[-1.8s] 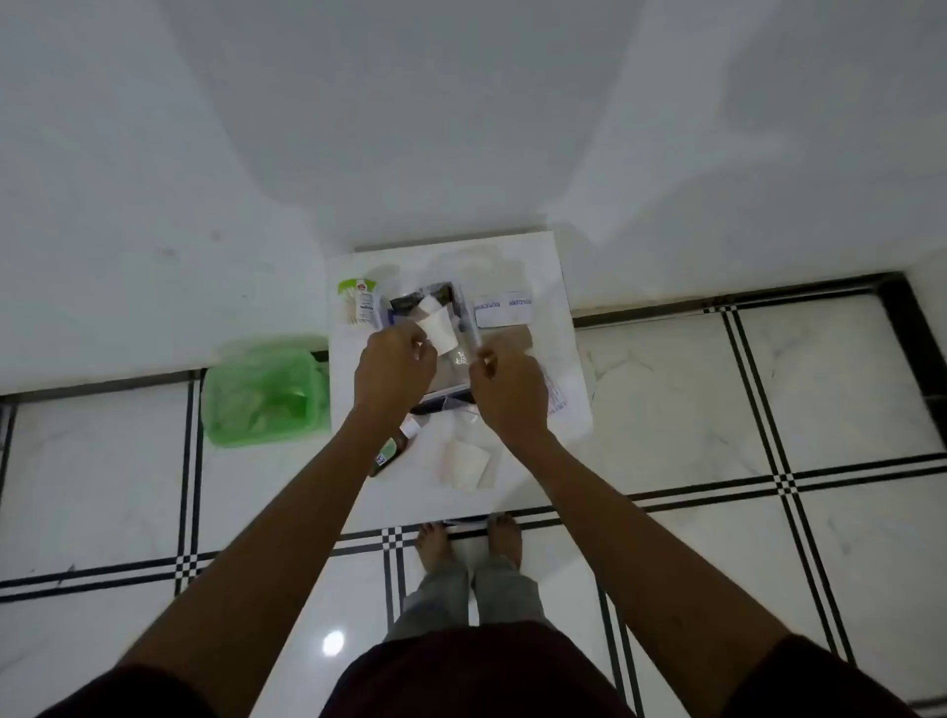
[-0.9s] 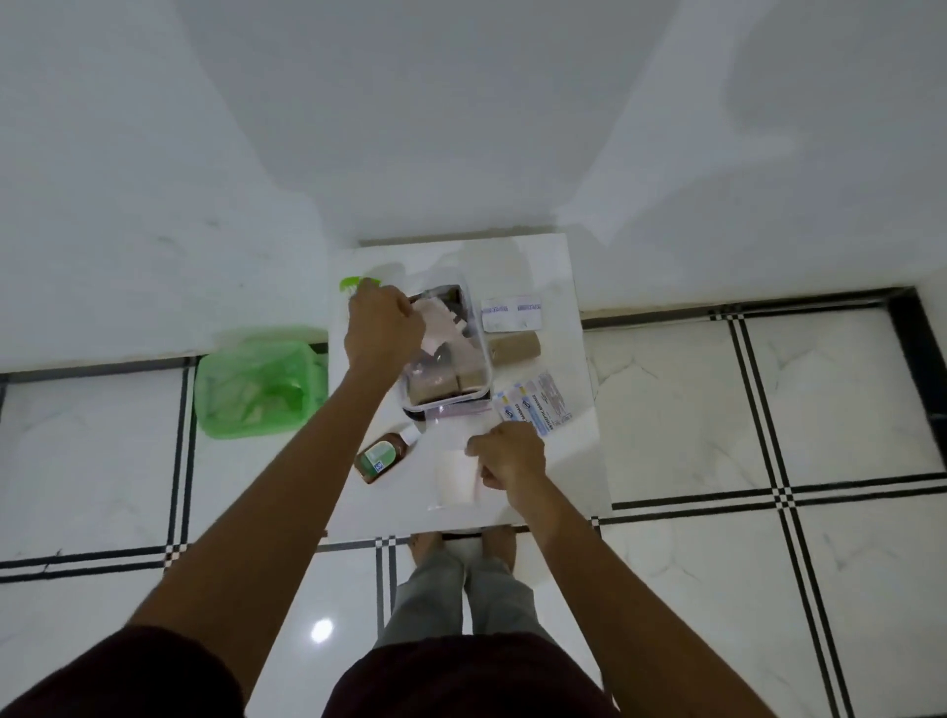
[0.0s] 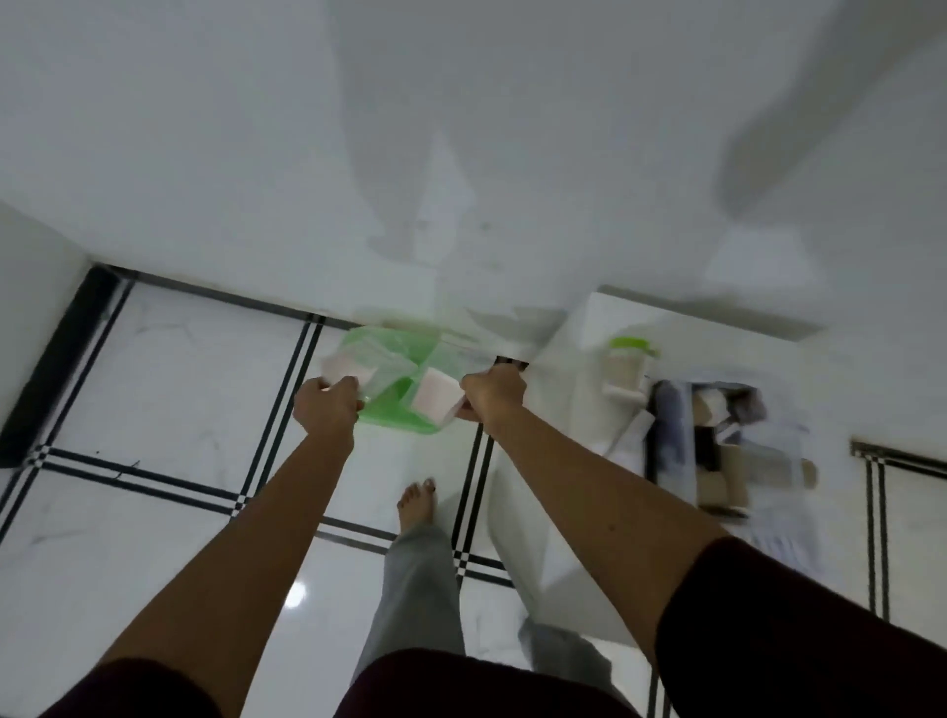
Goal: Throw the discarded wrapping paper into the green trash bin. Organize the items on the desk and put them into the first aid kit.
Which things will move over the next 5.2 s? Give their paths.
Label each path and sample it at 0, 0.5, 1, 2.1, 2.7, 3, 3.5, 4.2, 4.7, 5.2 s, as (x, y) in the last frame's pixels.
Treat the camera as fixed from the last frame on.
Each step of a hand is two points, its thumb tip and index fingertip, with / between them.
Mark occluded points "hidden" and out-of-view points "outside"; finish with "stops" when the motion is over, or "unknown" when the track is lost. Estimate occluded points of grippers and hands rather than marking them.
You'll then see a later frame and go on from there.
clear wrapper with pale paper: (352, 364) (359, 368) hidden (398, 396) stops
clear wrapper with pale paper: (440, 392) (411, 394) stops
cotton swab jar with green lid: (627, 369) (627, 369) (627, 369) (627, 369) (632, 360) (672, 340) (744, 401) (723, 411) stops
brown bandage roll: (799, 474) hidden hidden hidden (770, 469) (837, 457) (758, 454) (768, 469) (800, 477) (800, 477)
long white ointment box: (630, 440) (630, 440) (630, 440) (630, 440) (630, 440) (630, 440) (630, 440) (630, 440) (634, 429) (678, 408)
brown antiseptic bottle: (614, 540) (614, 540) (614, 540) (614, 540) (614, 540) (614, 540) (614, 540) (614, 540) (598, 545) (632, 556)
left hand: (352, 383)/(344, 393) (358, 367)/(354, 377) (386, 362)/(383, 357) (691, 413)/(691, 367) (641, 397)/(644, 325) (742, 356)/(664, 313) (798, 403)/(726, 372) (644, 417)/(627, 407) (630, 457)/(608, 448) (685, 411)/(656, 408)
right hand: (463, 387)/(470, 382) (413, 381)/(424, 384) (429, 367)/(431, 366) (847, 448)/(834, 426) (777, 503)/(771, 467) (813, 480)/(836, 452) (744, 455)/(748, 448) (779, 456)/(782, 452) (617, 602)/(614, 547) (642, 611)/(636, 563)

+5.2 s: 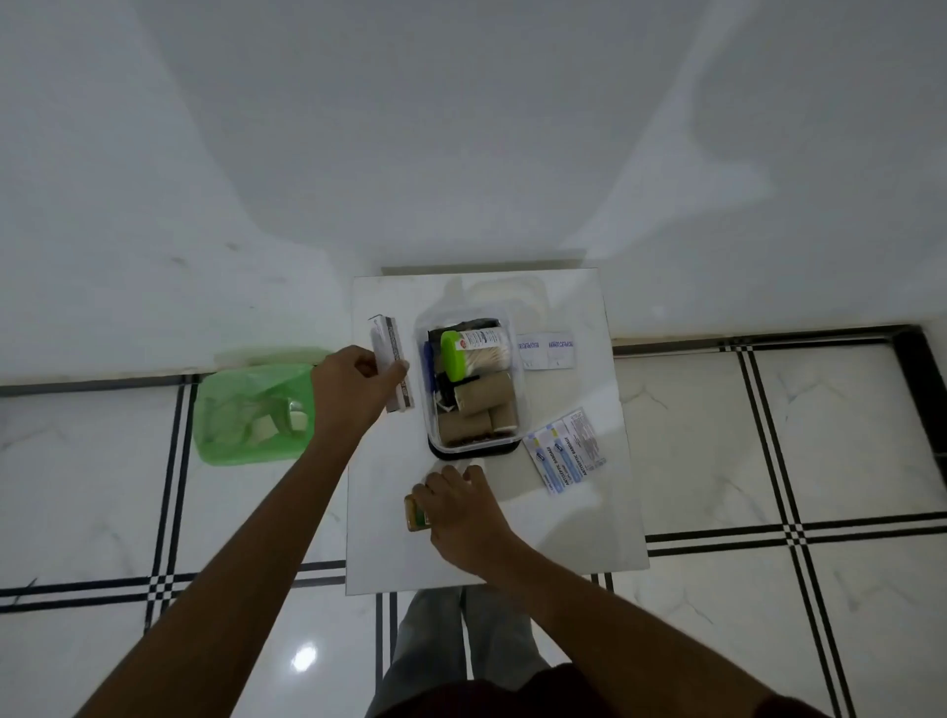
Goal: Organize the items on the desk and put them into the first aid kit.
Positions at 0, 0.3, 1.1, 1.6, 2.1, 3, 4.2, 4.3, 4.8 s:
long white ointment box: (389, 361) (432, 354) (445, 368) stops
brown antiseptic bottle: (429, 508) (447, 511) (466, 419) (459, 429) (464, 429) (475, 430) stops
blue and white adhesive bandage strips: (564, 452) (564, 452) (564, 452) (564, 452) (569, 452) (507, 379) (507, 384) (506, 385) (487, 398)
white packet with purple print: (546, 351) (546, 351) (546, 351) (546, 351) (546, 351) (546, 351) (560, 272) (535, 243) (423, 332)
left hand: (403, 362)/(384, 367) (449, 362)/(421, 343) (430, 379)/(429, 348) (429, 379)/(423, 350) (542, 400)/(547, 393) (469, 299)/(476, 291) (564, 270)/(557, 259) (530, 237)/(524, 229) (416, 322)/(414, 322)
right hand: (441, 554)/(427, 513) (451, 541)/(440, 494) (479, 428)/(458, 399) (478, 421)/(470, 420) (543, 467)/(591, 438) (507, 377)/(503, 368) (494, 412)/(498, 408) (497, 410)/(500, 412) (501, 412)/(503, 414)

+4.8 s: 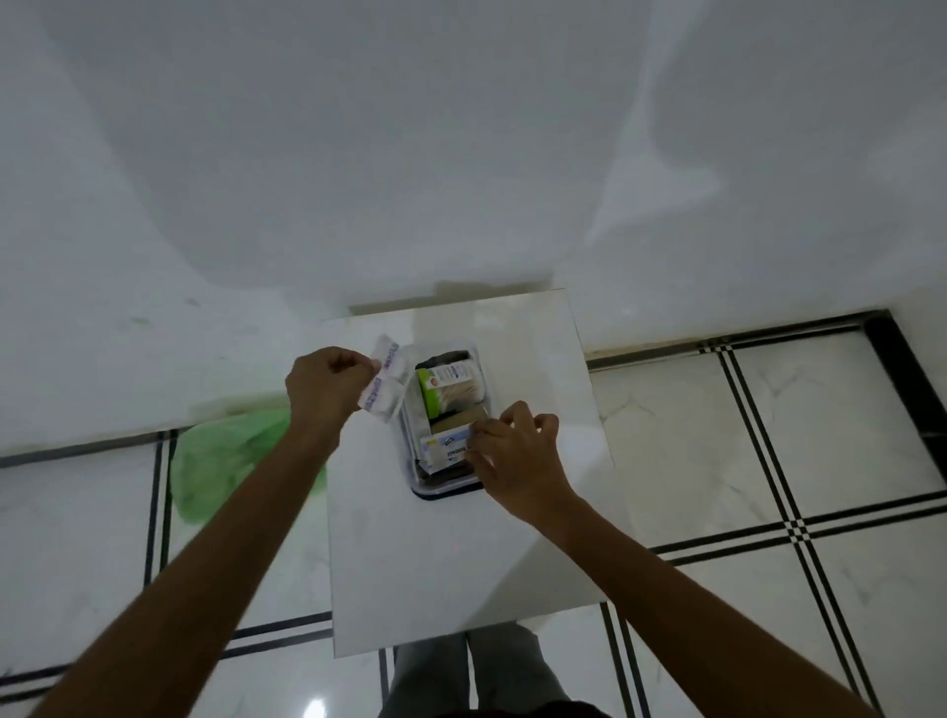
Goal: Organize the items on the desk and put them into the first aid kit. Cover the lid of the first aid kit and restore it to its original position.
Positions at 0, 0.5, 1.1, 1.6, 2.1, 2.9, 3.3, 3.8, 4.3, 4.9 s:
blue and white adhesive bandage strips: (447, 447) (442, 468) (438, 481) (438, 481) (438, 481) hidden hidden hidden hidden hidden
white packet with purple print: (386, 378) (404, 416) hidden hidden hidden hidden hidden hidden hidden hidden
clear plastic first aid box: (445, 417) (445, 417) (445, 417) (444, 419) (400, 418) (402, 454) (383, 464) hidden hidden hidden
black first aid lid with green cross label: (450, 493) (450, 493) (450, 493) (454, 487) (455, 452) (462, 422) (432, 437) stops
left hand: (378, 366)/(376, 368) (407, 405)/(400, 421) (399, 441)/(394, 423) (400, 449)/(389, 454) (352, 455)/(342, 466) (395, 466)/(394, 478) (383, 433)/(376, 407) (378, 422)/(367, 407) (382, 436)/(360, 416) (389, 429)/(396, 437)
right hand: (476, 449)/(479, 450) (474, 453)/(481, 453) (526, 424)/(528, 414) (498, 467)/(501, 473) (466, 482)/(487, 484) (419, 483)/(426, 453) (402, 499)/(411, 475) (472, 396)/(479, 378) (476, 403)/(481, 390) (476, 402)/(481, 416)

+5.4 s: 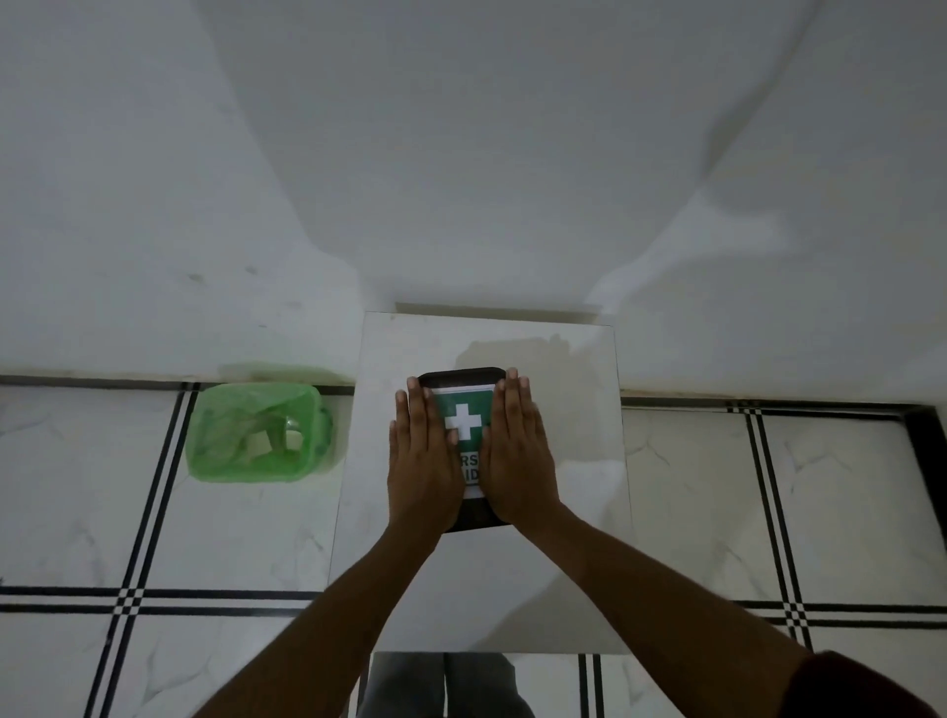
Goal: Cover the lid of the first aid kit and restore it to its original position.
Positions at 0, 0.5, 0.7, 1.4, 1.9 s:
left hand: (455, 432)/(420, 389) (433, 393)/(428, 384) (417, 368)/(416, 384) (423, 351)/(420, 390) (453, 428)/(437, 390)
right hand: (460, 443)/(504, 386) (499, 369)/(498, 381) (502, 362)/(494, 375) (502, 359)/(498, 377) (475, 422)/(497, 381)

